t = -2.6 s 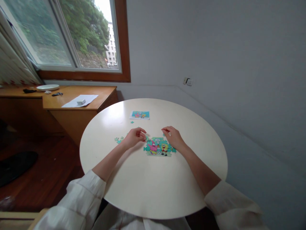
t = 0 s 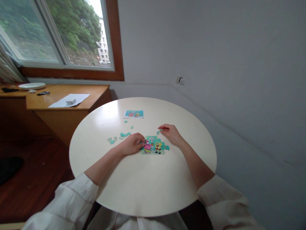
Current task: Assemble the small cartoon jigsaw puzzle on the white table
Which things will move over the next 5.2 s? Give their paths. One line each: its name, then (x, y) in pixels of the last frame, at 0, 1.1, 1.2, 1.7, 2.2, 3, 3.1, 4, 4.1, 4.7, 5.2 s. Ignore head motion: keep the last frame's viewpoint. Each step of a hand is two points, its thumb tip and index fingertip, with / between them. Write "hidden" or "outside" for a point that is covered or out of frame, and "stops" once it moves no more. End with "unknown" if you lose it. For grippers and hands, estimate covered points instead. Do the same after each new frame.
small turquoise jigsaw piece: (158, 133) (159, 134) (159, 134) (152, 135) (147, 137) (147, 136) (152, 133) (158, 133) stops
left hand: (143, 145)/(145, 145) (144, 145)/(146, 145) (144, 145)/(145, 145) (143, 140)/(145, 137) (144, 139)/(146, 137) (144, 139)/(145, 139) (145, 140)/(145, 139) (145, 142)/(146, 141) stops
right hand: (159, 132)/(158, 129) (159, 133)/(158, 133) (160, 133)/(158, 133) (153, 134)/(153, 134) (147, 135)/(148, 136) (148, 136)/(146, 135) (152, 134)/(151, 133) (159, 136)/(158, 136) stops

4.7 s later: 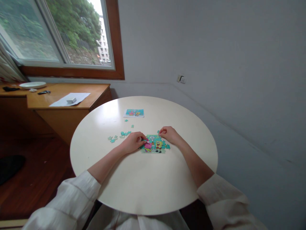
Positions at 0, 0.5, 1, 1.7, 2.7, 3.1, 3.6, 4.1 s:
small turquoise jigsaw piece: (159, 132) (159, 132) (159, 132) (159, 132) (158, 133) (147, 138) (143, 135) (143, 137)
left hand: (145, 142)/(146, 141) (145, 141)/(146, 141) (145, 142)/(146, 141) (145, 142)/(146, 141) (144, 140)/(146, 139) (146, 141)/(148, 137) (143, 136)/(144, 134) (144, 139)/(145, 136)
right hand: (159, 135)/(159, 135) (159, 135)/(160, 135) (159, 137)/(159, 136) (160, 137)/(158, 136) (157, 134)/(157, 133) (148, 138)/(148, 136) (151, 133)/(151, 133) (151, 134)/(150, 133)

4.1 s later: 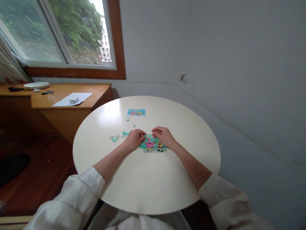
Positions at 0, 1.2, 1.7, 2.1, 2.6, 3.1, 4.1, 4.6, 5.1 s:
left hand: (145, 138)/(146, 136) (142, 134)/(143, 134) (142, 135)/(144, 135) (143, 136)/(144, 136) (135, 128)/(136, 128) (116, 122)/(118, 122) (136, 130)/(134, 129) (132, 130)/(134, 130) (139, 131)/(139, 130)

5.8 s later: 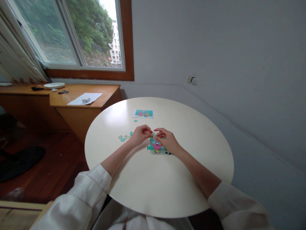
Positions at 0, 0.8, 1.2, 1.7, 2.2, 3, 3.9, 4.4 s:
left hand: (154, 136)/(150, 133) (148, 140)/(149, 140) (148, 141)/(150, 141) (149, 141)/(150, 141) (147, 138)/(148, 139) (127, 128)/(128, 129) (129, 135)/(131, 133) (132, 131)/(133, 131)
right hand: (156, 137)/(154, 132) (155, 139)/(154, 137) (155, 139)/(153, 138) (159, 137)/(153, 138) (160, 137)/(153, 136) (165, 133)/(159, 135) (168, 132)/(163, 134) (168, 133)/(163, 134)

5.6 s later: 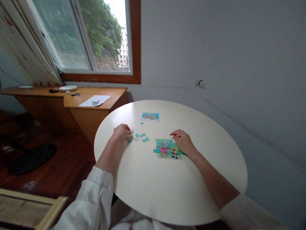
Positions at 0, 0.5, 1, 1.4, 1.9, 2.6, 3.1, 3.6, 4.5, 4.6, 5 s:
small turquoise jigsaw piece: (129, 141) (130, 139) (135, 137) (156, 138) (161, 141) (175, 139) stops
left hand: (131, 134)/(129, 133) (129, 144)/(130, 141) (135, 140)/(133, 139) (158, 136)/(154, 137) (163, 140)/(158, 141) (156, 140)/(156, 142) (155, 143)/(156, 144) (156, 144)/(157, 145) (157, 144)/(157, 145) (156, 144)/(157, 145) (140, 125)/(141, 126)
right hand: (175, 135)/(170, 136) (174, 136)/(170, 137) (175, 135)/(170, 136) (170, 136)/(168, 135) (162, 141)/(162, 141) (174, 138)/(172, 137) (174, 140)/(173, 140) (174, 140)/(173, 140) (174, 140)/(174, 141) (174, 140)/(174, 141) (176, 137)/(175, 138)

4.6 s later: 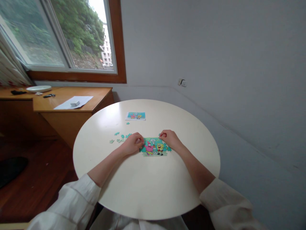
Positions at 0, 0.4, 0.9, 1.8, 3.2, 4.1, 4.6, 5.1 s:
small turquoise jigsaw piece: hidden hidden hidden (121, 139) (133, 139) (129, 132) (130, 132) (133, 132)
left hand: (142, 143)/(143, 144) (124, 126)/(126, 127) (117, 128)/(118, 129) (121, 141)/(121, 140) (134, 141)/(134, 140) (132, 127)/(130, 130) (133, 130)/(132, 131) (135, 130)/(135, 130)

